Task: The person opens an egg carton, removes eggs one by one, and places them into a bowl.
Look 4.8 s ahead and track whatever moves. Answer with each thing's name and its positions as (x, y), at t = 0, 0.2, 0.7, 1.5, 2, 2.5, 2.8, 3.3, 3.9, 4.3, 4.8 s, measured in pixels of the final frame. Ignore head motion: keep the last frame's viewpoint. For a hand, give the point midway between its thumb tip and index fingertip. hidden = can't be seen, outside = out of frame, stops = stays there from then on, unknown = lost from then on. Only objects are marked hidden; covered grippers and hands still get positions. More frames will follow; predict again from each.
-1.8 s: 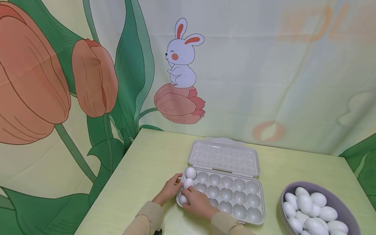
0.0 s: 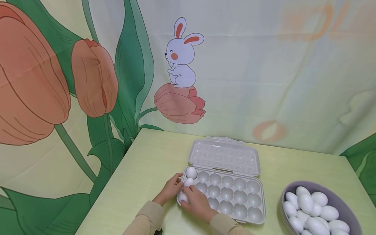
white egg: (184, 198) (185, 197) (193, 193) (223, 182) (251, 175) (290, 178) (307, 185) (323, 201) (328, 212) (330, 213) (332, 214)
right hand: (179, 187) (180, 186) (187, 182) (213, 172) (238, 166) (273, 167) (287, 174) (300, 187) (304, 195) (306, 196) (308, 197)

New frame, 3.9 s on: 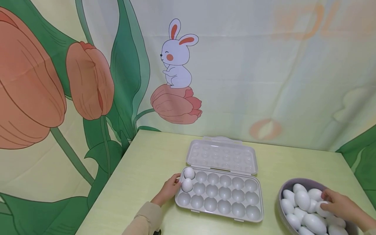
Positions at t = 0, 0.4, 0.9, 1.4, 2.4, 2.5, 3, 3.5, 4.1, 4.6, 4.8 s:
right hand: (301, 193) (303, 193) (305, 194) (303, 194) (257, 166) (246, 166) (212, 170) (195, 173) (183, 177) stops

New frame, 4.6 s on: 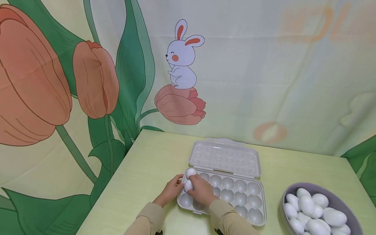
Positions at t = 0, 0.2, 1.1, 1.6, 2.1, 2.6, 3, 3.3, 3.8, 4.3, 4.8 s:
white egg: (189, 186) (188, 186) (193, 180) (211, 174) (241, 168) (282, 169) (307, 176) (315, 185) (317, 194) stops
right hand: (184, 177) (184, 178) (188, 174) (204, 167) (229, 161) (265, 162) (286, 169) (295, 177) (298, 184) stops

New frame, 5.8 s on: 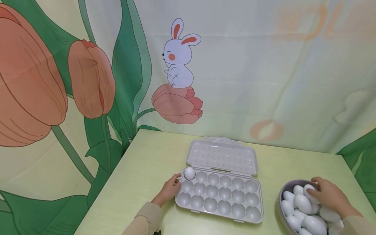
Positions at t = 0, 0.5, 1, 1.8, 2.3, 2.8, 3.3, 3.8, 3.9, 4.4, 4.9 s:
white egg: (189, 174) (189, 174) (189, 174) (189, 173) (188, 172) (189, 170) (195, 164) (209, 164) (213, 165) (249, 174) (282, 186)
right hand: (289, 177) (249, 158) (206, 163) (184, 166) (184, 167) (185, 165) (190, 160) (202, 160) (205, 161) (235, 168) (263, 178)

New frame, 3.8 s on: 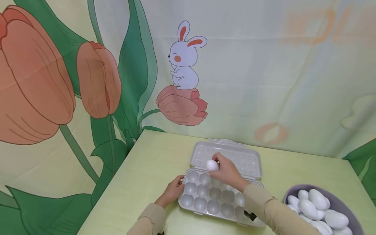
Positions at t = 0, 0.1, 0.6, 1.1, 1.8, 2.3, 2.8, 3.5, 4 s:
white egg: (213, 166) (217, 167) (253, 177) (287, 190) (297, 210) (298, 212) (298, 212) (299, 213) (304, 215)
right hand: (205, 162) (209, 163) (239, 171) (268, 182) (281, 199) (282, 200) (283, 200) (283, 196) unknown

